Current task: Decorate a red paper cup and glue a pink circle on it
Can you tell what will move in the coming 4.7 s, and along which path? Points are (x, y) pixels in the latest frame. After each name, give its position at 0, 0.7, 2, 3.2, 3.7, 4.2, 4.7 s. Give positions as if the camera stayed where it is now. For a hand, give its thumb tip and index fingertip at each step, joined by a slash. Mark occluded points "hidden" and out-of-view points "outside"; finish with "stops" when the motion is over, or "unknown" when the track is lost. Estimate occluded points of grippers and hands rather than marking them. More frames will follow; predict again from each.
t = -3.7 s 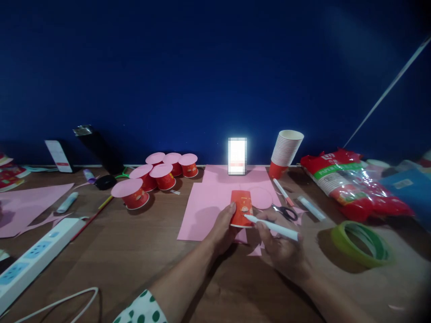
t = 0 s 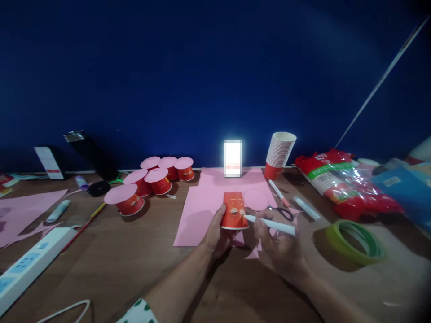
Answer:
white marker pen: (270, 224) (268, 224) (264, 234) (262, 232) (265, 229) stops
right hand: (258, 220)/(257, 222) (257, 222)/(257, 229) (252, 231)/(248, 227) (254, 228)/(247, 223) (257, 225)/(251, 227) (259, 224)/(252, 226) (255, 229)/(248, 226)

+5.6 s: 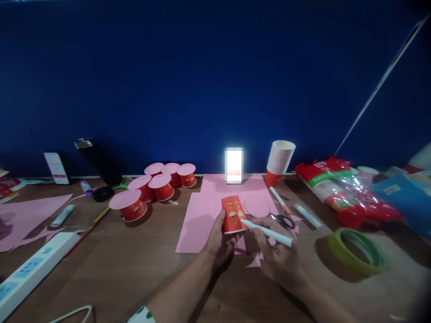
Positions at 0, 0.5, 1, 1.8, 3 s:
right hand: (259, 228)/(253, 226) (259, 228)/(250, 229) (257, 233)/(252, 232) (258, 234)/(253, 236) (260, 227)/(256, 231)

